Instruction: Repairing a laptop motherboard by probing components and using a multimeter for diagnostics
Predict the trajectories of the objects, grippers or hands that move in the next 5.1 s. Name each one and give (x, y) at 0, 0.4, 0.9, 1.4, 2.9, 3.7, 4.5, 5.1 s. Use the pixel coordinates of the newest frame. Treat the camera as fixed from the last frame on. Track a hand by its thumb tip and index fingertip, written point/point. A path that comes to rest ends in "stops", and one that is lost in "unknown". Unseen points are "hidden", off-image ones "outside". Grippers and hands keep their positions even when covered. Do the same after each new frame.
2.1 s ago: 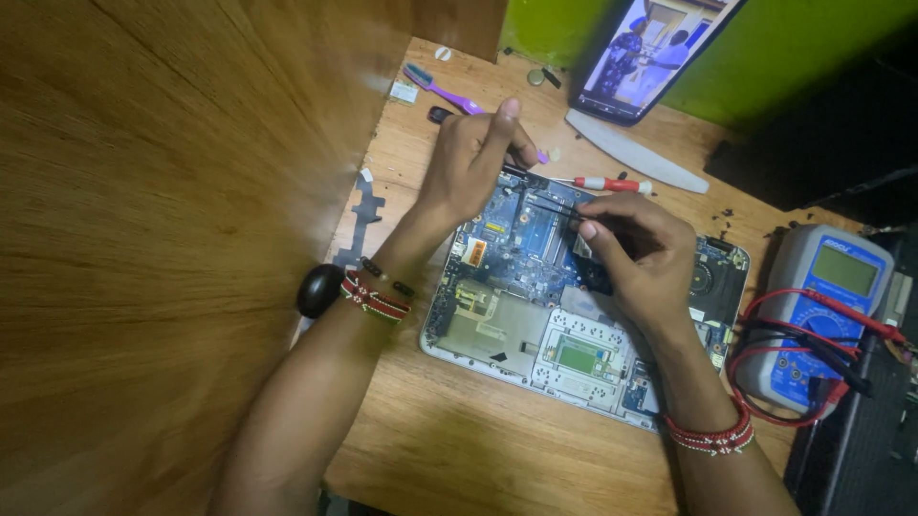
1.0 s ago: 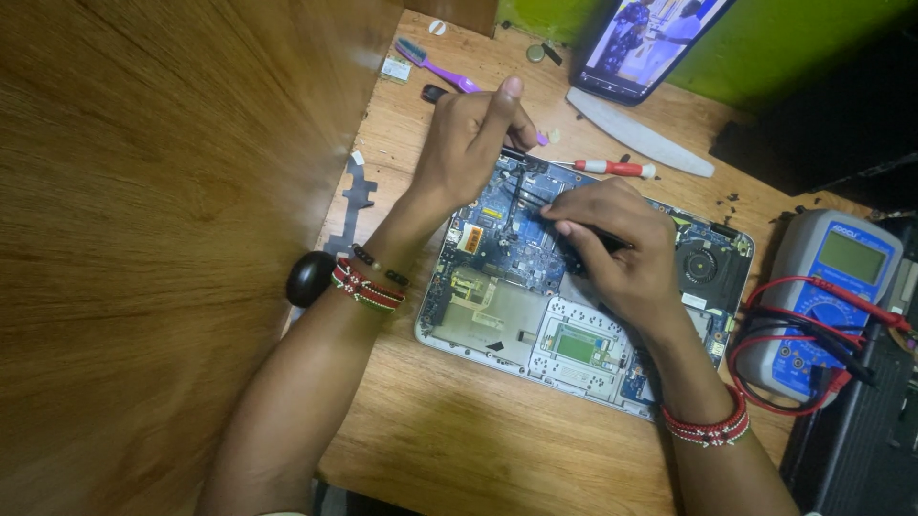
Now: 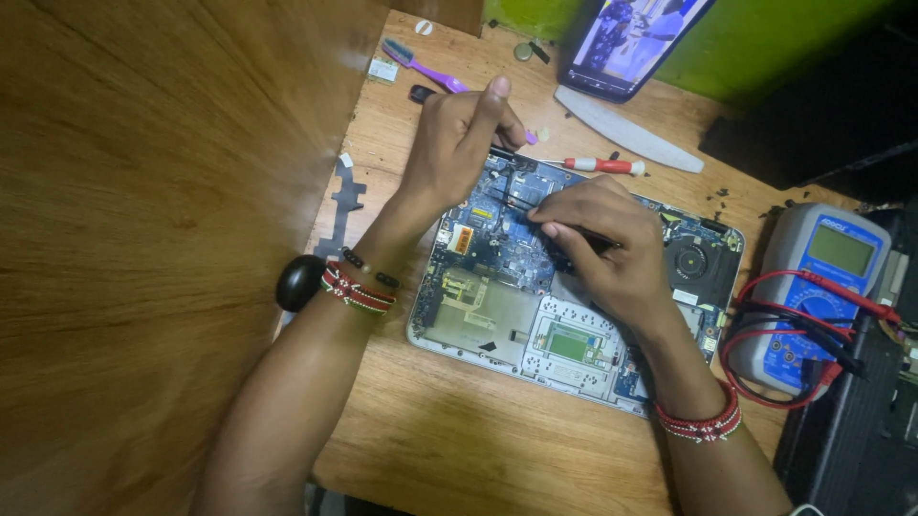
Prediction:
black tweezers: (555, 224) (563, 221) (610, 209) (649, 200) (603, 218) stops
left hand: (502, 88)/(526, 138) (503, 84)/(527, 140) (501, 85)/(526, 140) (504, 85)/(528, 140) (506, 88)/(528, 140) (521, 84)/(526, 140) stops
right hand: (544, 221)/(531, 220) (544, 222)/(533, 218) (579, 205)/(577, 201) (605, 180)/(618, 189) (567, 202)/(588, 216) stops

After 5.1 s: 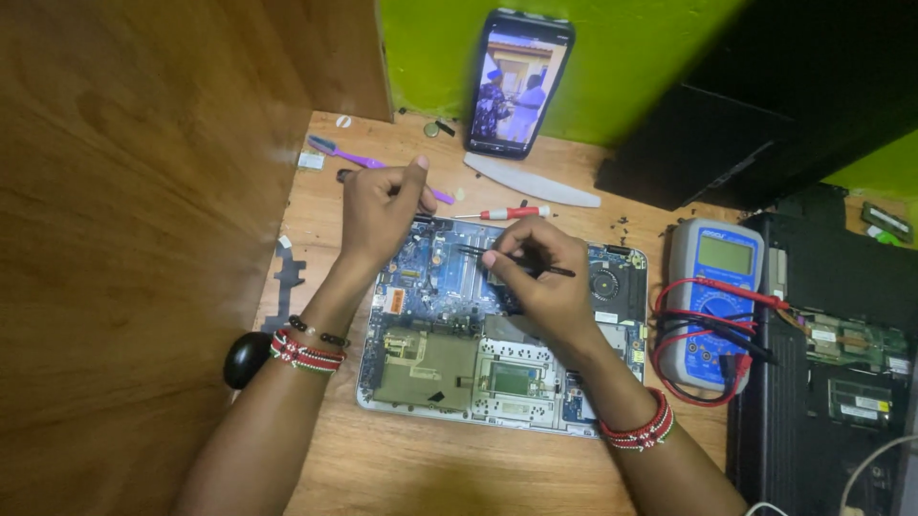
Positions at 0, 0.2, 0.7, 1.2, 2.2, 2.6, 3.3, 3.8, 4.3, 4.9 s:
black tweezers: (516, 261) (517, 259) (521, 251) (521, 238) (515, 243) (514, 244) (513, 243) (512, 244) (513, 244) (519, 244)
right hand: (481, 258)/(496, 260) (481, 253)/(495, 255) (484, 244)/(481, 233) (489, 238)/(490, 229) (484, 249)/(492, 244) (484, 251)/(494, 247) (479, 246)/(489, 243) (479, 247)/(488, 244) (481, 246)/(490, 246) (486, 246)/(496, 245)

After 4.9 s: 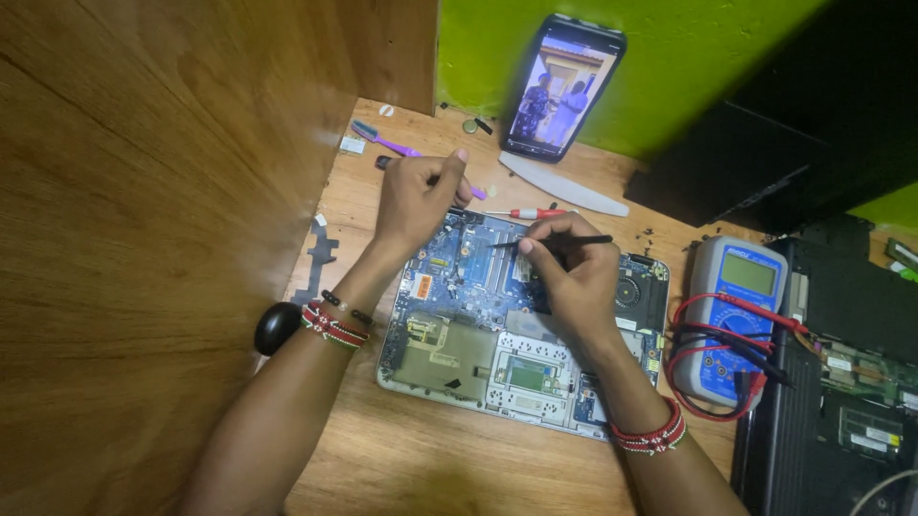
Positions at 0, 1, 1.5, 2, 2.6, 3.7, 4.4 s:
black tweezers: (551, 242) (549, 241) (543, 244) (541, 245) (543, 245) (569, 229) (572, 231)
left hand: (470, 154)/(476, 198) (466, 155)/(475, 198) (466, 155)/(475, 200) (468, 155)/(474, 199) (466, 156)/(475, 199) (502, 222)/(500, 201) (492, 198)/(496, 192)
right hand: (517, 241)/(528, 241) (518, 244)/(526, 242) (514, 247)/(521, 243) (513, 246)/(521, 244) (512, 245)/(520, 245) (537, 225)/(550, 222) (540, 224)/(555, 223)

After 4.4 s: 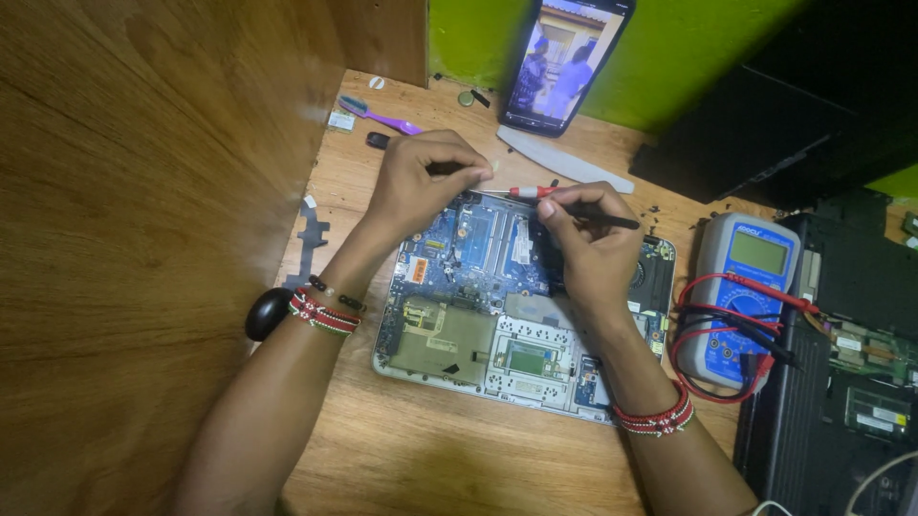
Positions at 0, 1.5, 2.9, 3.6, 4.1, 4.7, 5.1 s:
black tweezers: (572, 209) (550, 233) stops
left hand: (488, 176)/(492, 169) (475, 153)/(477, 159) (472, 151)/(469, 171) stops
right hand: (538, 202)/(554, 201) (514, 232)/(522, 229) (519, 228)/(529, 226) stops

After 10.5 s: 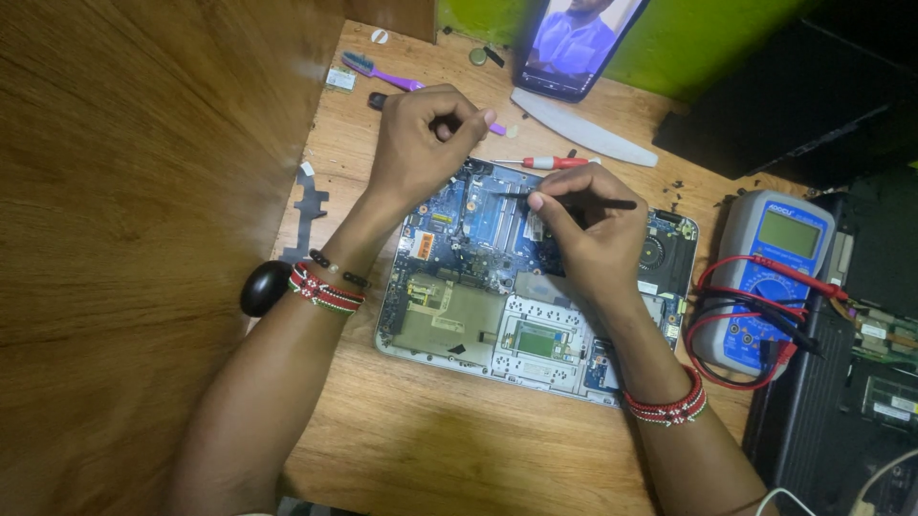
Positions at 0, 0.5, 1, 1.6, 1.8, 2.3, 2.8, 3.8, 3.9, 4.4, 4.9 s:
black tweezers: (565, 199) (564, 199) (566, 199) (564, 201) (568, 203) (581, 185) (613, 174) (605, 163) (606, 163) (621, 157) (617, 159)
left hand: (491, 111)/(476, 143) (490, 112)/(477, 143) (492, 112)/(479, 144) (492, 113)/(479, 142) (492, 114)/(481, 141) (520, 168)/(515, 149) (490, 133)/(499, 136) (494, 119)/(488, 142) stops
right hand: (530, 195)/(541, 195) (531, 193)/(540, 195) (530, 195)/(541, 194) (526, 196)/(540, 197) (530, 200)/(544, 201) (543, 179)/(556, 176) (585, 164)/(593, 161) (581, 165)/(596, 124) (582, 166)/(591, 127) (581, 166)/(582, 162) (575, 174)/(579, 175)

